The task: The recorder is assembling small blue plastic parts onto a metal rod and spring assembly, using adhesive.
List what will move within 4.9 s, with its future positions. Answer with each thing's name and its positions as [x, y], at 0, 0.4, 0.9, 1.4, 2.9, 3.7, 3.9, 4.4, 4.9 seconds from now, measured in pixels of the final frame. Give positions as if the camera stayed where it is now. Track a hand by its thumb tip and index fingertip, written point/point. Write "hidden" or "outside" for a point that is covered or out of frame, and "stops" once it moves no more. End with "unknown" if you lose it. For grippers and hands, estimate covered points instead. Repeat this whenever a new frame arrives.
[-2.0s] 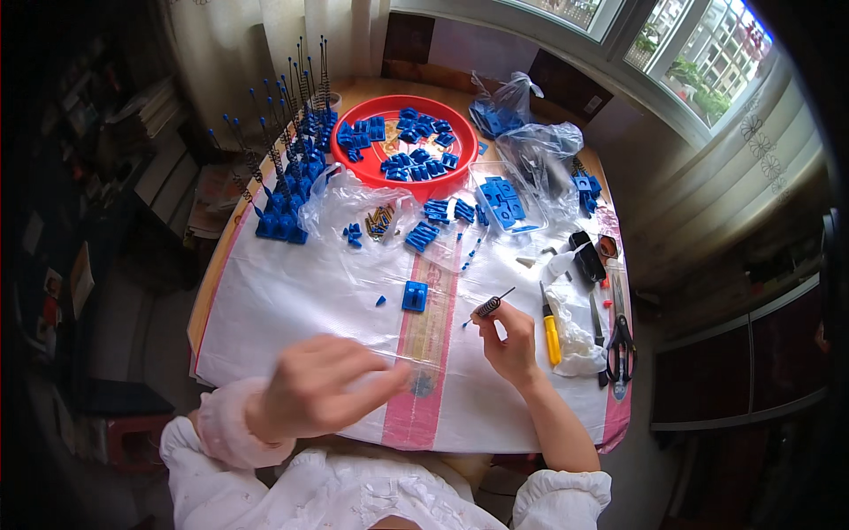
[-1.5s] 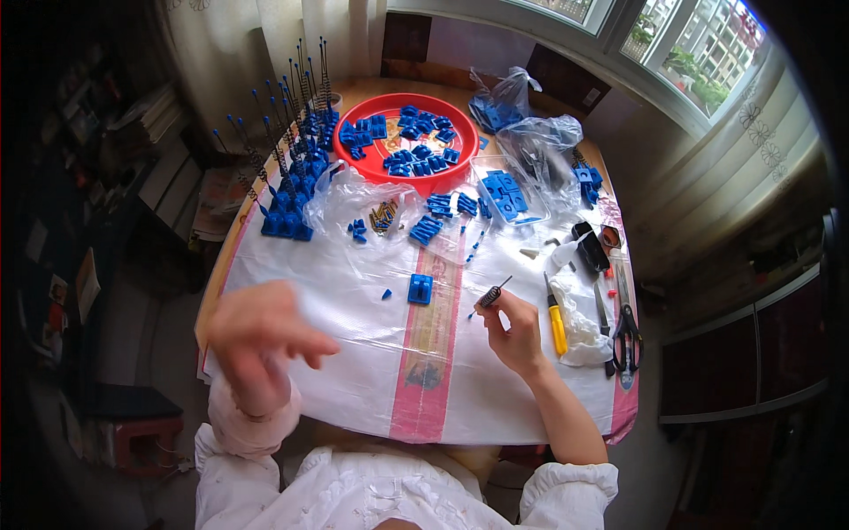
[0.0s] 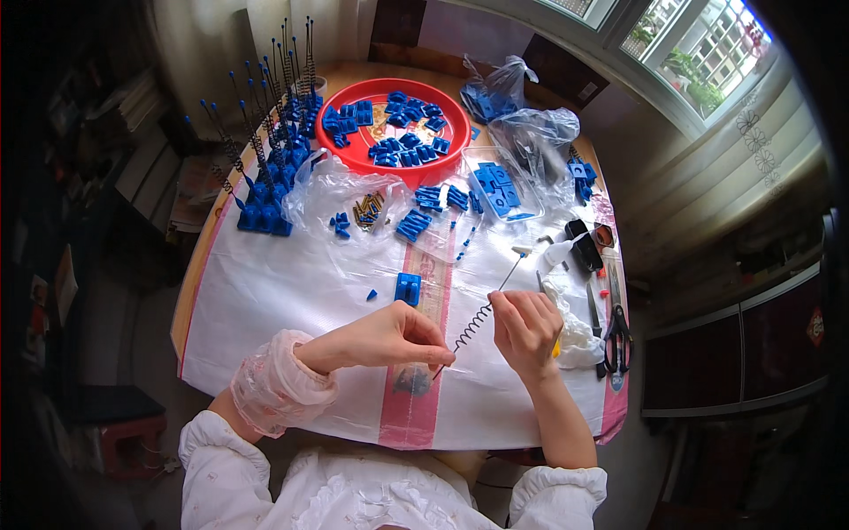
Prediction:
black coiled spring rod with blue tip: [476, 322] [475, 287] [498, 286] [487, 293] [517, 322] [511, 328] [518, 322] [509, 328] [494, 320]
small blue plastic cone: [371, 295] [371, 295] [371, 295] hidden [436, 295] [438, 297] [437, 301] [434, 298] [452, 315]
left hand: [446, 364]/[448, 364] [439, 327]/[440, 323] [366, 275]/[367, 267] [371, 284]/[370, 275] [427, 290]/[435, 285] [427, 287]/[434, 292] [429, 286]/[438, 300] [427, 284]/[438, 303] [442, 309]/[447, 317]
right hand: [501, 301]/[497, 294] [509, 285]/[503, 280] [521, 277]/[510, 278] [511, 283]/[501, 282] [541, 332]/[540, 320] [535, 341]/[533, 326] [542, 330]/[541, 320] [528, 337]/[531, 330] [516, 322]/[513, 314]

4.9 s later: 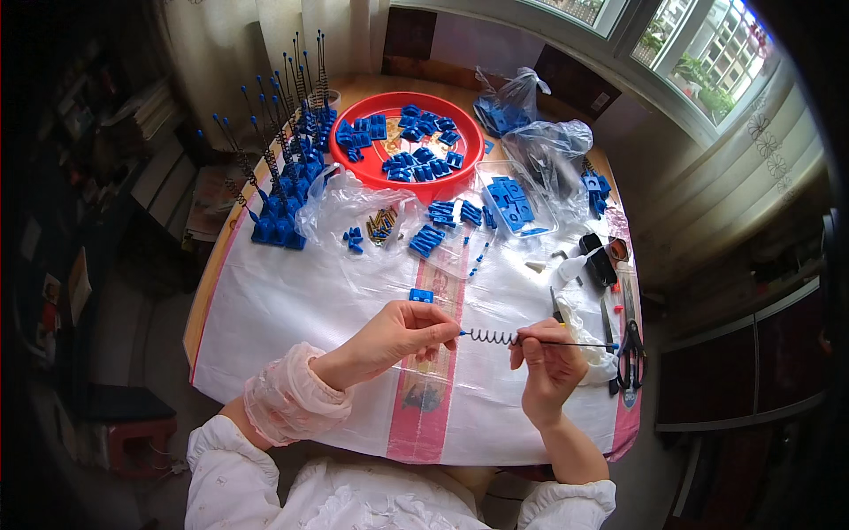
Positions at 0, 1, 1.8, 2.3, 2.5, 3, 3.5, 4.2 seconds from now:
black coiled spring rod with blue tip: [505, 338] [501, 311] [495, 302] [489, 320] [472, 339] [473, 351] stops
small blue plastic cone: [463, 333] [464, 319] [456, 308] [449, 320] [432, 345] stops
white glue bottle: [570, 268] [570, 268] [570, 268] [570, 268] [570, 268] [570, 268] [574, 269] [593, 269]
left hand: [453, 326]/[458, 334] [448, 327]/[444, 327] [440, 312]/[433, 315] [433, 322]/[425, 324] [418, 347]/[411, 344] [417, 349]/[411, 343] [417, 336]/[402, 324] [411, 314]/[410, 283]
right hand: [526, 340]/[524, 332] [528, 304]/[517, 298] [500, 328]/[501, 323] [512, 321]/[514, 321] [505, 342]/[503, 342] [568, 283]/[572, 286] [571, 272]/[585, 264] [587, 268]/[596, 269]

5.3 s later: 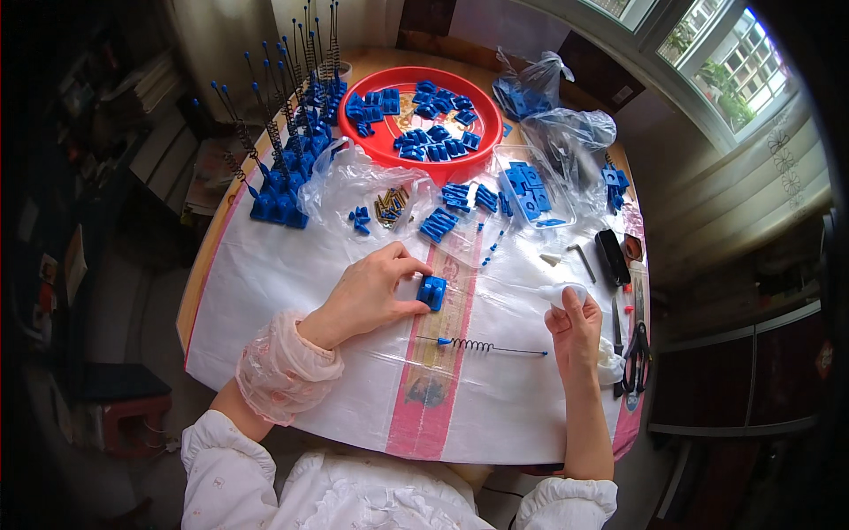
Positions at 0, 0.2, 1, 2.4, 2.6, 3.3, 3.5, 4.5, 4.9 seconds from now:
white glue bottle: [568, 295] [570, 294] [569, 309] stops
right hand: [569, 289]/[563, 295] [573, 288]/[564, 297] [568, 302]/[563, 303] [564, 309]/[562, 306] stops

